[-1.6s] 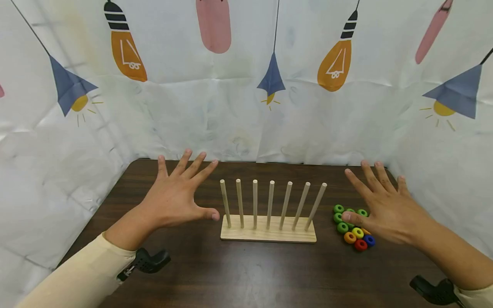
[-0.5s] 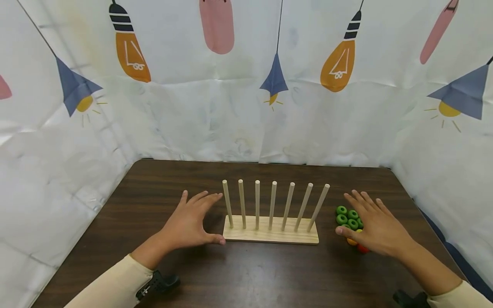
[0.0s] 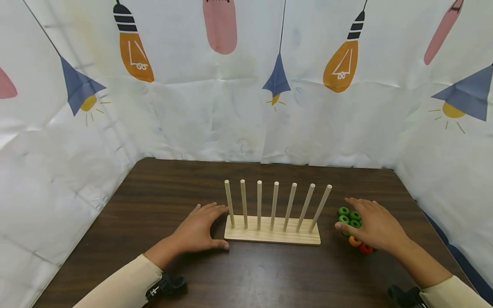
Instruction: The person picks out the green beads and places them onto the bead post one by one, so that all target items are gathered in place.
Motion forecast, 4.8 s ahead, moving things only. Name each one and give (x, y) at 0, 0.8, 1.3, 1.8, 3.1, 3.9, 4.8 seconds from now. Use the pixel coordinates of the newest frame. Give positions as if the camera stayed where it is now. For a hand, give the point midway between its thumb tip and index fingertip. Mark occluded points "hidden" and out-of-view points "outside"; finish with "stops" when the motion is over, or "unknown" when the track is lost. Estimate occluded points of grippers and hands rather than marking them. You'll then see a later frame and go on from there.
green wooden bead: (344, 211) (342, 210) (340, 207) (340, 204) (342, 175) (321, 169) (290, 171)
right hand: (336, 214) (334, 214) (334, 212) (334, 208) (339, 179) (316, 173) (283, 175)

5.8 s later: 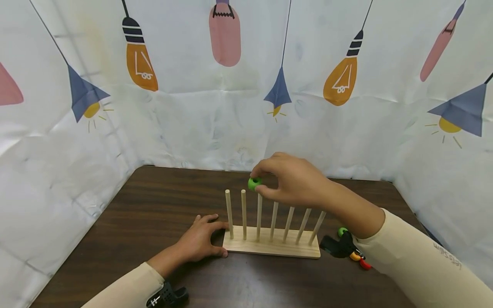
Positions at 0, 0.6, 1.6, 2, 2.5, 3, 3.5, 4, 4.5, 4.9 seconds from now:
green wooden bead: (255, 183) (240, 186) (227, 197) (232, 235) stops
right hand: (247, 187) (231, 189) (218, 197) (237, 192) (276, 187) (313, 180) (336, 195) (333, 225) (334, 239) (332, 236)

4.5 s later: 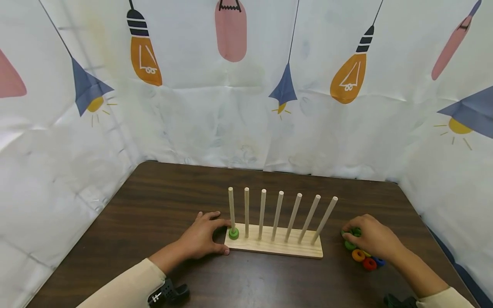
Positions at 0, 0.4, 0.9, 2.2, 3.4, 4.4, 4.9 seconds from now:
green wooden bead: (347, 233) (344, 232) (343, 227) (350, 197) (316, 187) (278, 185) (261, 184)
right hand: (337, 239) (335, 237) (334, 232) (343, 202) (308, 193) (268, 190) (251, 189)

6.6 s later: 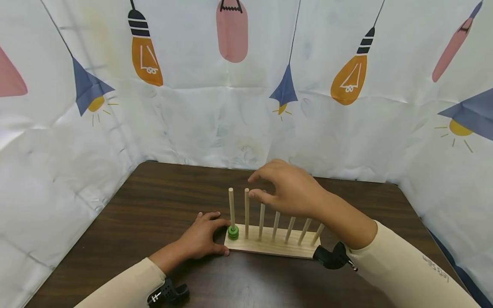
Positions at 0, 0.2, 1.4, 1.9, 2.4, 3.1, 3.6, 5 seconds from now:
green wooden bead: (351, 245) (351, 245) (351, 245) (351, 245) (351, 245) (347, 244) (349, 232) (349, 194)
right hand: (242, 192) (262, 191) (344, 201) (345, 238) (343, 254) (338, 250) (339, 238) (336, 198)

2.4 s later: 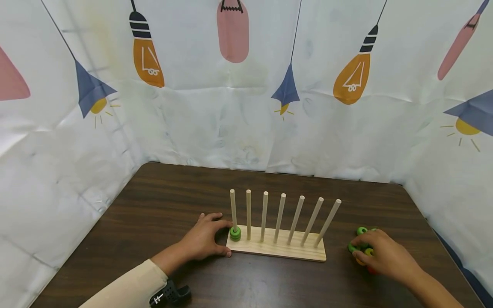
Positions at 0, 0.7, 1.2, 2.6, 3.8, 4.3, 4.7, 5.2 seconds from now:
green wooden bead: (354, 247) (350, 246) (351, 234) (350, 196) (328, 194) (320, 193) (314, 193) (304, 192)
right hand: (346, 256) (341, 251) (342, 240) (339, 200) (316, 199) (309, 198) (303, 198) (294, 197)

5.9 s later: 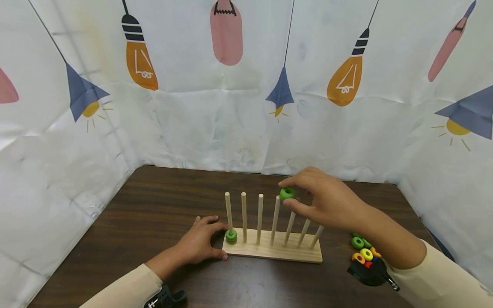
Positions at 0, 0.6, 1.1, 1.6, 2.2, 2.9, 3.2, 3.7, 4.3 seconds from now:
green wooden bead: (287, 194) (277, 193) (269, 190) (262, 191) (253, 189) (241, 190) (236, 190) (228, 190) (231, 231)
right hand: (276, 198) (266, 196) (258, 195) (250, 195) (241, 194) (228, 194) (224, 194) (215, 194) (234, 191)

